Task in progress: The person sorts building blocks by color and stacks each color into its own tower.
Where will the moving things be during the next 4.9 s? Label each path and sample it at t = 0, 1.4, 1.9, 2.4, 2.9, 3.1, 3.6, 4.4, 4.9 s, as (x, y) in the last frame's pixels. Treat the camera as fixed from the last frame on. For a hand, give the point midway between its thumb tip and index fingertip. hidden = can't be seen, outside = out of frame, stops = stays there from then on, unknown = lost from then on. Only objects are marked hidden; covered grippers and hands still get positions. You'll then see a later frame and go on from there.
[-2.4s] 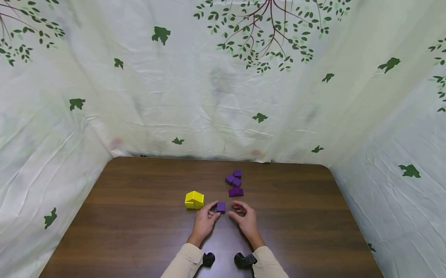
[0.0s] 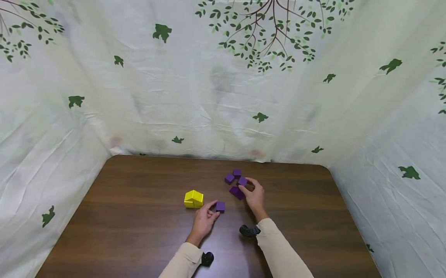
purple cube: (242, 181) (231, 205) stops
right hand: (235, 182) (225, 204) (224, 205) (224, 205) (231, 204) (236, 199) (232, 179) (224, 178) (224, 180)

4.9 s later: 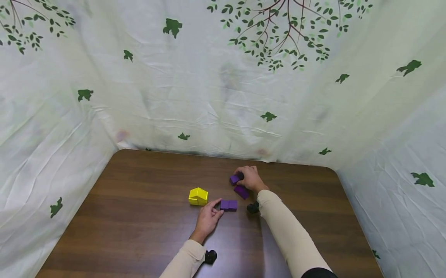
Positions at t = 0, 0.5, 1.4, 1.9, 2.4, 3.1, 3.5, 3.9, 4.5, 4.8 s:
purple cube: (235, 179) (233, 179) (234, 188) (230, 197) (227, 200) stops
right hand: (229, 179) (227, 179) (229, 188) (225, 197) (222, 200) (224, 199) (242, 187) (240, 174) stops

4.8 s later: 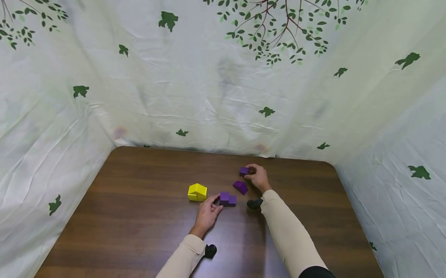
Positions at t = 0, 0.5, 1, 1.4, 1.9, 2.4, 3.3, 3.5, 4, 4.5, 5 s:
purple cube: (244, 171) (251, 177) (256, 192) (254, 200) (245, 201) (237, 199) (233, 197) stops
right hand: (239, 172) (246, 177) (250, 192) (249, 200) (241, 200) (233, 198) (231, 196) (236, 196) (238, 187) stops

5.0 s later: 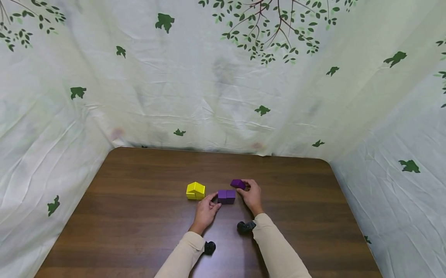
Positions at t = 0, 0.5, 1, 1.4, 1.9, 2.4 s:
dark purple roof-shaped block: (238, 184) (238, 185) (241, 187) (240, 185) (232, 189) (227, 192)
right hand: (232, 185) (233, 186) (236, 187) (236, 185) (227, 189) (222, 191)

